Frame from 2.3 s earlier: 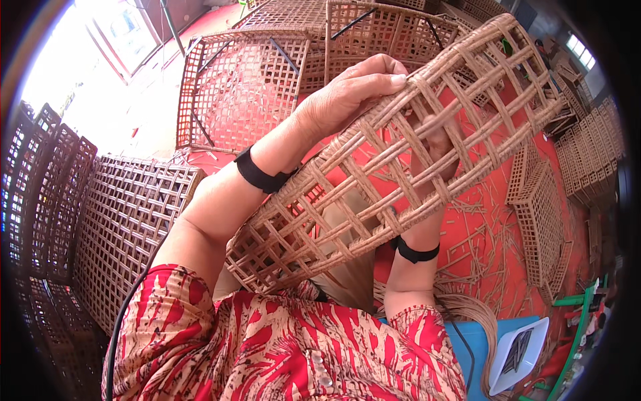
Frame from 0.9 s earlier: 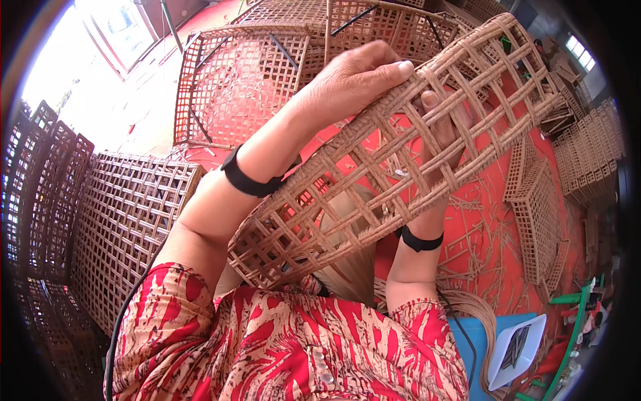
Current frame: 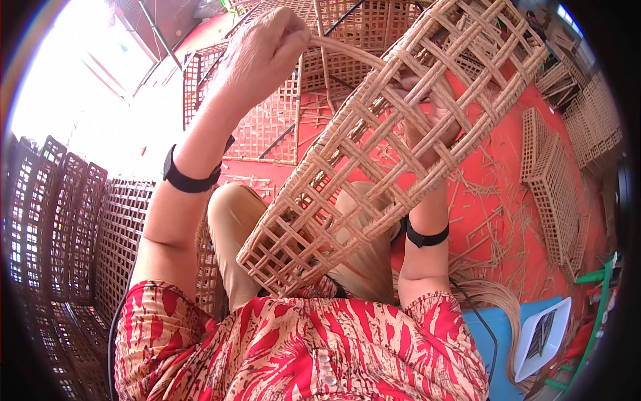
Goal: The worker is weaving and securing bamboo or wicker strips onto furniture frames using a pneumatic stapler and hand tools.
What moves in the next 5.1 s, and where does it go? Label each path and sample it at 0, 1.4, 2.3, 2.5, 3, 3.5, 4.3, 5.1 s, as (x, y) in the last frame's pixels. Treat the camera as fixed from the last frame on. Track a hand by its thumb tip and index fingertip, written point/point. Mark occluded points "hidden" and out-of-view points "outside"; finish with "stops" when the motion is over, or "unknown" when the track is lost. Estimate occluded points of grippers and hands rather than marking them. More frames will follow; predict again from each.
woven wicker basket frame: (391, 150) (368, 132) (321, 134) (306, 128) (300, 121) (341, 127) (355, 140) (352, 140)
tan wicker strip: (346, 49) (326, 31) hidden hidden hidden hidden (333, 154) (348, 184)
left hand: (301, 33)/(296, 30) (286, 18)/(307, 24) (209, 33)/(221, 68) (178, 62)/(189, 94) (201, 84)/(205, 123) (265, 120)/(275, 151) (319, 139)/(312, 148) (342, 160)/(343, 168)
right hand: (396, 91)/(397, 82) (439, 93)/(396, 77) (373, 100)/(371, 115) (376, 97)/(384, 114) (372, 49)/(383, 62) (396, 86)/(408, 94) (395, 91)/(409, 100) (386, 102)/(396, 104)

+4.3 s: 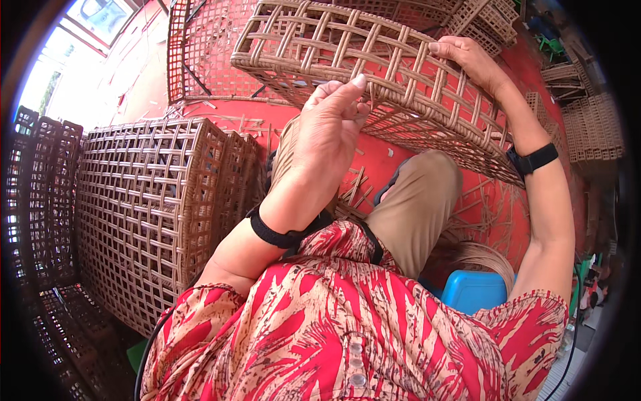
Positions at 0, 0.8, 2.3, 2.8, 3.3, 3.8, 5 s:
woven wicker basket frame: (386, 85) (379, 85) (408, 105) (386, 92) (375, 90) (351, 78) (354, 82)
gray pneumatic stapler: hidden hidden (452, 371) (466, 362) (501, 382) (455, 162) (441, 144)
tan wicker strip: (369, 97) (377, 133) hidden hidden hidden hidden hidden
left hand: (355, 79)/(344, 87) (372, 104)/(372, 113) (340, 91)/(352, 102) (360, 102)/(367, 118) (368, 107)/(378, 123) (375, 114)/(384, 128) (393, 122)/(399, 137)
right hand: (431, 45)/(439, 56) (420, 53)/(424, 57) (495, 343)/(498, 348) (456, 364)/(472, 363) (504, 379)/(515, 378) (457, 210)/(478, 178) (441, 185)/(457, 164)

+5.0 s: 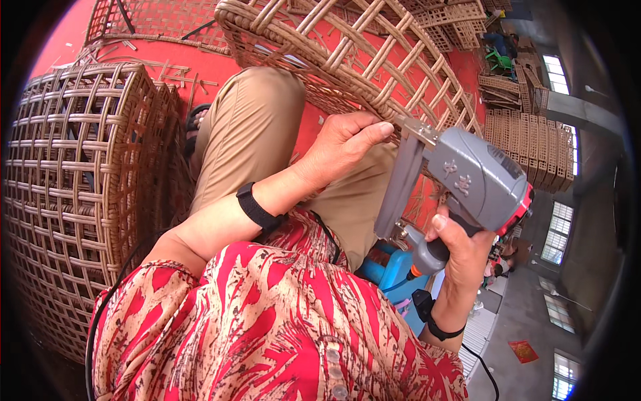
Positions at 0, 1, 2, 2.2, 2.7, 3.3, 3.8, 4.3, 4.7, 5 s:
woven wicker basket frame: (356, 65) (357, 63) (380, 82) (365, 89) (370, 85) (366, 62) stops
gray pneumatic stapler: (459, 192) (473, 177) (484, 247) (446, 280) (401, 294) (413, 295) (428, 296) stops
pink-handled cutters: (400, 306) (400, 306) (400, 306) (400, 306) (400, 306) (432, 275) (399, 180) (400, 148) (386, 115) (382, 111)
left hand: (387, 127)/(381, 139) (388, 132)/(383, 141) (374, 103)/(369, 114) (341, 65)/(330, 93) (330, 49)/(324, 61) (325, 117)/(315, 94) (358, 140)/(361, 127) (337, 121)/(339, 133) (357, 121)/(365, 131) (350, 121)/(359, 132)
right hand: (434, 215)/(446, 195) (456, 222)/(468, 195) (479, 254)/(483, 243) (444, 285)/(454, 270) (398, 288)/(416, 294) (432, 276)/(447, 272) (370, 215)/(378, 148) (370, 143)/(417, 113) (357, 114)/(397, 81) (357, 107)/(390, 77)

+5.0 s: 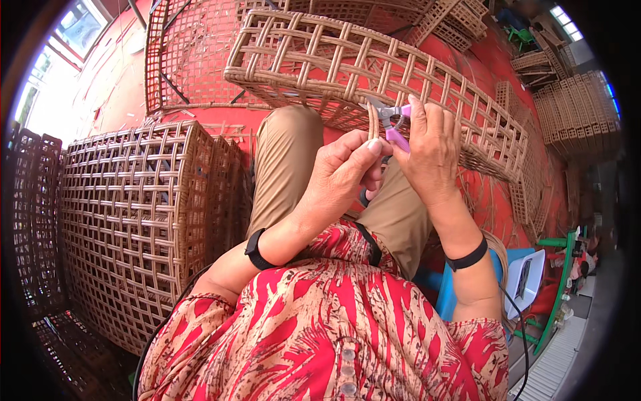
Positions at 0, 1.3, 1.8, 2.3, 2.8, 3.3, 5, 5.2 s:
woven wicker basket frame: (381, 85) (392, 93) (391, 104) (364, 99) (337, 114) (335, 121) (343, 129) (344, 126)
pink-handled cutters: (394, 122) hidden (509, 329) stops
tan wicker strip: hidden hidden hidden hidden hidden (415, 88) (340, 121) (346, 139)
left hand: (374, 141)/(388, 153) (420, 139)/(445, 137) (356, 61)/(352, 45) (347, 48)/(334, 50) (326, 43)/(317, 42) (323, 41)/(323, 49) (319, 44)/(334, 59) (321, 48)/(332, 64)
right hand: (396, 136)/(414, 97) (518, 137)/(504, 131) (458, 188)/(452, 178) (432, 164)/(416, 155) (348, 79)/(335, 67) (347, 81)/(338, 72) (356, 73)/(348, 53) (353, 72)/(347, 50)

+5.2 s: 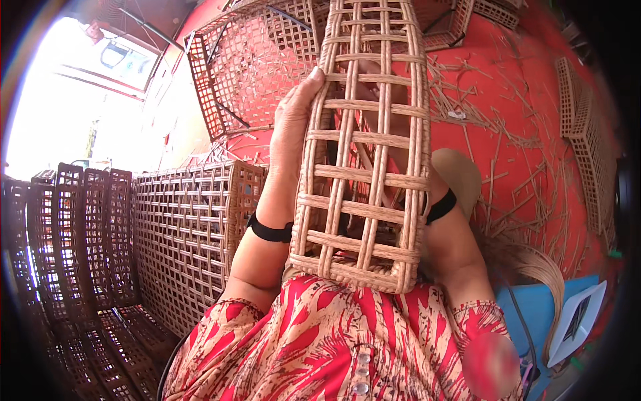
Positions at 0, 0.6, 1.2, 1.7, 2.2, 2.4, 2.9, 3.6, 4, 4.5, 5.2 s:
woven wicker basket frame: (367, 140) (375, 140) (381, 145) (386, 144) (385, 142) (385, 140) (380, 146) (380, 141) (379, 137) (382, 133) (387, 133)
left hand: (317, 75)/(334, 85) (326, 77)/(341, 83) (330, 76)/(343, 84) (332, 74)/(345, 81) (330, 74)/(342, 82) (332, 74)/(342, 82) (323, 79)/(331, 79) (322, 82)/(333, 81) (328, 80)/(336, 80) (332, 76)/(338, 79) (335, 73)/(340, 77)
right hand: (356, 88)/(349, 66) (370, 82)/(359, 70) (373, 103)/(364, 92) (395, 130)/(386, 121) (406, 61)/(391, 57) (422, 67)/(408, 61) (441, 70)/(432, 67) (391, 87)/(372, 83) (383, 73)/(372, 67) (384, 64)/(373, 57) (391, 65)/(379, 59)

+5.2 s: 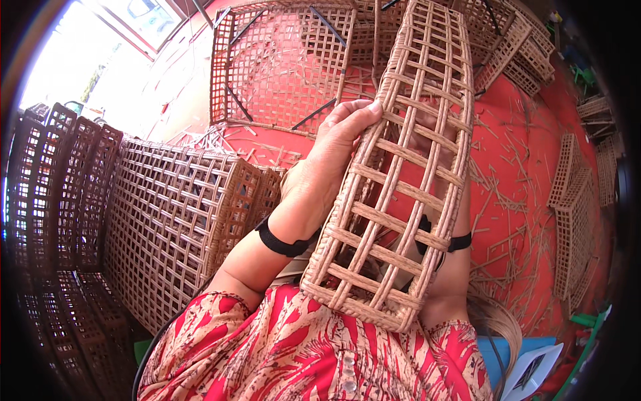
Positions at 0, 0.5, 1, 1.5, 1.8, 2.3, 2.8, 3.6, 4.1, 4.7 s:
woven wicker basket frame: (403, 170) (400, 172) (399, 172) (399, 173) (400, 170) (401, 170) (402, 170) (400, 172) (390, 180) (397, 178)
tan wicker strip: hidden hidden hidden hidden hidden hidden hidden (316, 49) (310, 85) (373, 109)
left hand: (376, 102)/(374, 105) (375, 102)/(375, 106) (374, 102)/(375, 105) (372, 104)/(374, 106) (372, 103)/(375, 107) (373, 103)/(375, 108) (376, 105)/(378, 109) (209, 11)/(220, 10) (238, 59)/(221, 35) (372, 98)/(360, 124)
right hand: (425, 109)/(414, 99) (417, 111)/(407, 101) (412, 111)/(402, 103) (410, 117)/(398, 108) (397, 133)/(389, 111) (398, 108)/(392, 110) (409, 112)/(402, 108) (418, 142)/(407, 131) (408, 141)/(390, 124) (405, 146)/(380, 113)

